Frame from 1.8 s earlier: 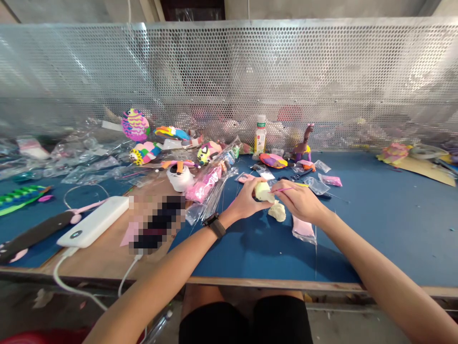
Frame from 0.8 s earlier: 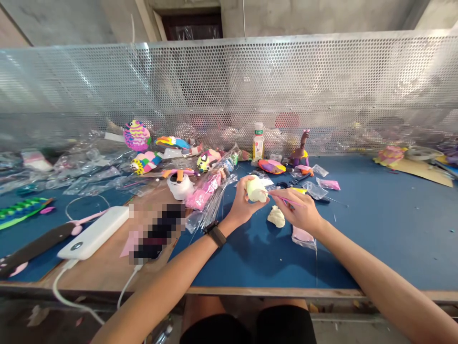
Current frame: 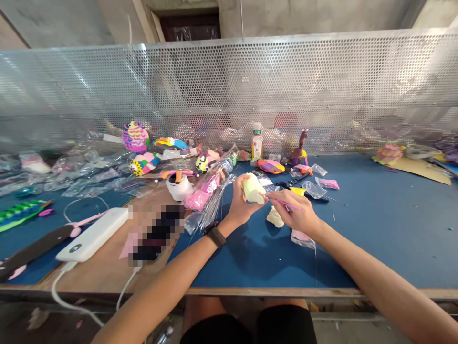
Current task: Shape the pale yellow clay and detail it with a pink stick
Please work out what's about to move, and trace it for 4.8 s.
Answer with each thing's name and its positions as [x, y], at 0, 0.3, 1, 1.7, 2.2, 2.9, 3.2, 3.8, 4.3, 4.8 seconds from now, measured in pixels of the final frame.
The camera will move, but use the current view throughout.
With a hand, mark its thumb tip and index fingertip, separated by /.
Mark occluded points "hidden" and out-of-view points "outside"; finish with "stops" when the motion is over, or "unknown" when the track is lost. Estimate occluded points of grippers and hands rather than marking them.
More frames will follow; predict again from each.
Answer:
pink sculpting stick: [280, 202] [280, 200] [288, 189] [282, 192] [284, 190] [283, 200] [279, 202] [276, 202] [275, 204] [279, 198]
left hand: [268, 199]/[249, 179] [267, 198]/[248, 179] [269, 207]/[259, 182] [250, 203]/[251, 183] [257, 195]/[256, 185] [267, 197]/[261, 186] [265, 198]/[257, 186] [266, 198]/[256, 187] [265, 198]/[256, 188] [264, 196]/[259, 186]
right hand: [273, 202]/[264, 198] [274, 201]/[264, 196] [282, 183]/[274, 182] [276, 193]/[272, 187] [274, 191]/[271, 182] [270, 196]/[274, 197] [269, 199]/[265, 198] [269, 201]/[262, 199] [268, 204]/[258, 203] [266, 208]/[256, 208]

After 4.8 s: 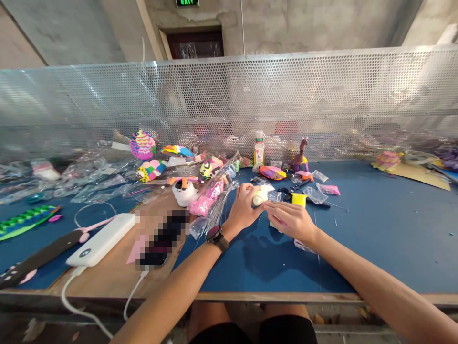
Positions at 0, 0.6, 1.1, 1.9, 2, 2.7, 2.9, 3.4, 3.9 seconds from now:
pink sculpting stick: [282, 203] [286, 196] [287, 197] [282, 201] [283, 201] [287, 209] [288, 212] [285, 202] [286, 202]
left hand: [266, 202]/[262, 191] [260, 199]/[257, 189] [256, 192]/[255, 186] [254, 191]/[258, 190] [255, 192]/[259, 190] [262, 196]/[268, 189] [266, 197]/[261, 189] [272, 204]/[265, 195] [270, 211]/[267, 195]
right hand: [269, 213]/[259, 213] [281, 194]/[274, 191] [277, 192]/[272, 188] [269, 204]/[265, 195] [269, 203]/[266, 194] [276, 197]/[267, 191] [279, 188]/[274, 189] [271, 201]/[269, 198] [272, 202]/[270, 196]

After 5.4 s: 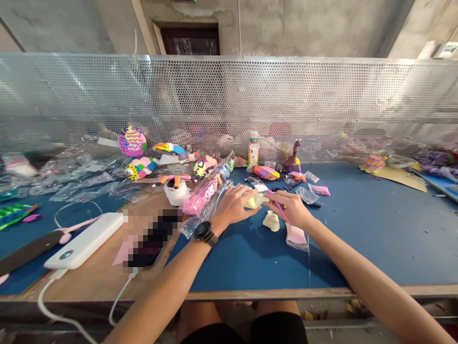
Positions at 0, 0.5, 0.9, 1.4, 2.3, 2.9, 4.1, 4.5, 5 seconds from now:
pink sculpting stick: [280, 208] [283, 208] [282, 210] [281, 212] [286, 198] [282, 201] [274, 207] [274, 207] [277, 202]
left hand: [259, 206]/[258, 192] [261, 207]/[259, 194] [260, 207]/[260, 194] [261, 204]/[258, 192] [253, 211]/[262, 197] [262, 213]/[259, 199] [258, 214]/[259, 207] stops
right hand: [266, 205]/[262, 198] [267, 202]/[262, 198] [268, 196]/[262, 200] [266, 203]/[261, 194] [273, 192]/[272, 195] [267, 198]/[264, 197] [266, 209]/[262, 212] [265, 208]/[263, 210] [266, 204]/[263, 205]

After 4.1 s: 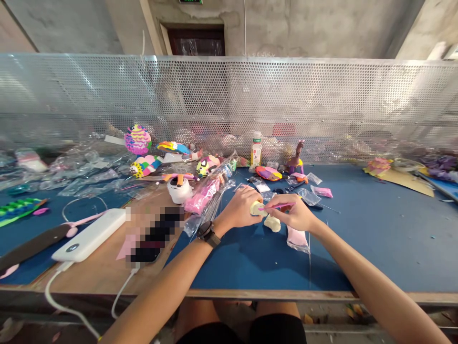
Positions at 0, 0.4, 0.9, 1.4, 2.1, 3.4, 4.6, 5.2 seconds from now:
pink sculpting stick: [276, 207] [276, 207] [279, 202] [281, 199] [276, 204] [285, 197] [284, 200] [275, 201]
left hand: [260, 214]/[260, 207] [261, 214]/[261, 207] [261, 213]/[260, 205] [264, 210]/[257, 201] [268, 212]/[261, 205] [260, 200]/[257, 195] [261, 203]/[261, 193] [266, 200]/[264, 197]
right hand: [267, 210]/[264, 212] [267, 208]/[264, 211] [268, 204]/[265, 205] [269, 200]/[267, 201] [264, 208]/[261, 208] [270, 196]/[267, 197] [274, 196]/[266, 192] [265, 193]/[267, 197]

